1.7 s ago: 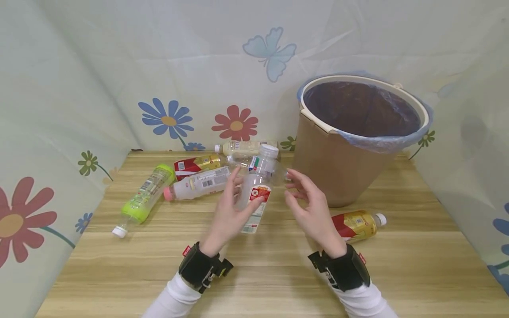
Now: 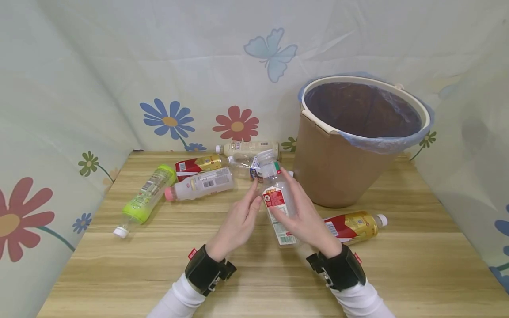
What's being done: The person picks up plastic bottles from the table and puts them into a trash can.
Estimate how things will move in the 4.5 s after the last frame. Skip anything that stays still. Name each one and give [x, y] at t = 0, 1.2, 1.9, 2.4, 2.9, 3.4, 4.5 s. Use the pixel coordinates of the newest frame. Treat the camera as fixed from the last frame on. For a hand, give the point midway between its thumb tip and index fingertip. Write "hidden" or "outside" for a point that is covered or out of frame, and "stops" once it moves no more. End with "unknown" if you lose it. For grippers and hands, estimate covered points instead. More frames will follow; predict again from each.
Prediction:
clear bottle with red and white label: [278, 200] [354, 87] [363, 111] hidden hidden hidden hidden
left hand: [263, 187] [282, 193] [284, 194] [282, 193] [265, 185] [240, 183] [215, 183]
right hand: [278, 187] [359, 75] [389, 77] [368, 88] [340, 131] [299, 176] [281, 185]

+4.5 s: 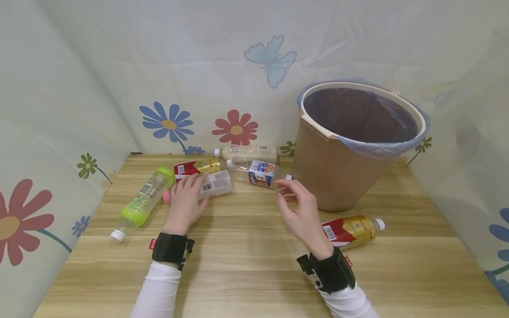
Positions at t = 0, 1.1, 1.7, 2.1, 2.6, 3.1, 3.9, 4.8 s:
white bottle with pink cap: [201, 186] [209, 194] [214, 199] [219, 199] [231, 185] [241, 186] [256, 189] [263, 192]
left hand: [213, 186] [220, 191] [229, 199] [231, 196] [237, 183] [245, 180] [257, 182] [257, 181]
right hand: [279, 189] [279, 189] [279, 189] [278, 190] [279, 189] [278, 188] [270, 186] [268, 188]

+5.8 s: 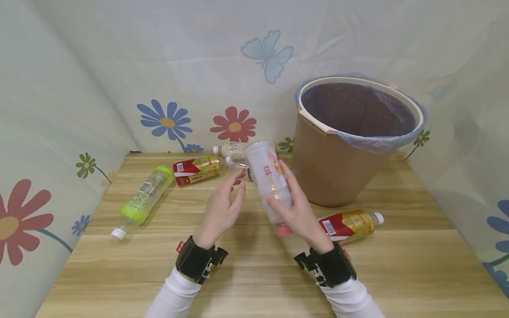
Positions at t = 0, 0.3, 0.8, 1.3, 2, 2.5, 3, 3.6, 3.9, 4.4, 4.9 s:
white bottle with pink cap: [270, 184] [281, 169] [330, 97] [378, 76] [352, 126] stops
left hand: [250, 177] [253, 175] [268, 176] [274, 180] [271, 181] [269, 181] [270, 191] [276, 207] [282, 214] [286, 219] [286, 220]
right hand: [277, 178] [289, 161] [342, 93] [383, 67] [371, 86] [353, 110] [310, 162] [291, 186] [292, 193] [316, 212] [343, 226]

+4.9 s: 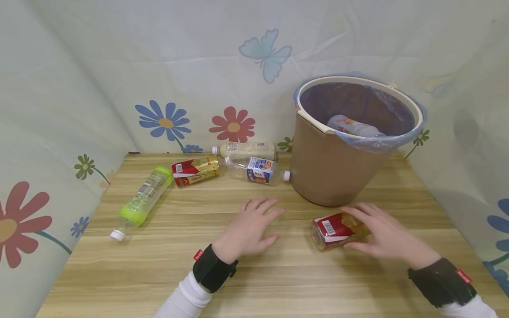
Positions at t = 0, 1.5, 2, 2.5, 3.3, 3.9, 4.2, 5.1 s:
bottle with red and gold label: [344, 228] [290, 227] [286, 226] [272, 200] [266, 200] [265, 205] [268, 204] [279, 181]
left hand: [285, 220] [263, 203] [259, 199] [246, 172] [254, 173] [255, 175] [252, 174] [249, 167]
right hand: [343, 226] [291, 222] [288, 221] [276, 201] [273, 195] [274, 193] [274, 196] [288, 173]

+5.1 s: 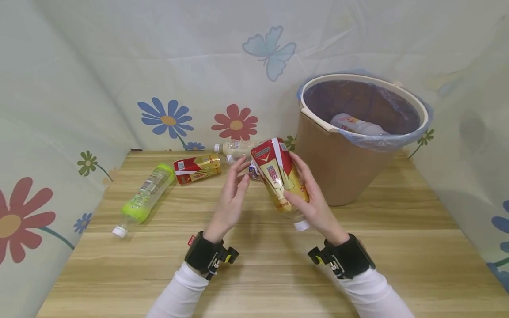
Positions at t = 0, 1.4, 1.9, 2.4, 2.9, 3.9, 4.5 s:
bottle with red and gold label: [282, 180] [339, 105] [334, 110] stops
left hand: [252, 165] [268, 172] [264, 171] [259, 178] [255, 183] [193, 175] [164, 184]
right hand: [291, 172] [370, 68] [345, 92] [308, 145] [277, 175] [258, 186] [248, 192]

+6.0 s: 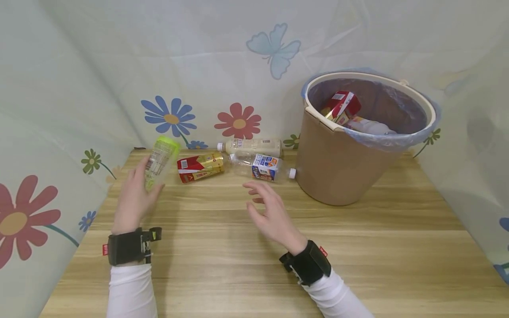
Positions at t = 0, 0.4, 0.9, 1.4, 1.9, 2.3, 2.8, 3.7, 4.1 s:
bottle with lime green label: [156, 170] [196, 160] [240, 170] [247, 172] [261, 173] [261, 174] [260, 176] [275, 162] [299, 119]
left hand: [163, 169] [200, 159] [241, 167] [247, 168] [250, 171] [249, 172] [247, 172] [253, 172] [269, 175]
right hand: [250, 193] [255, 190] [260, 180] [263, 176] [266, 175] [266, 176] [266, 177] [277, 162] [300, 122]

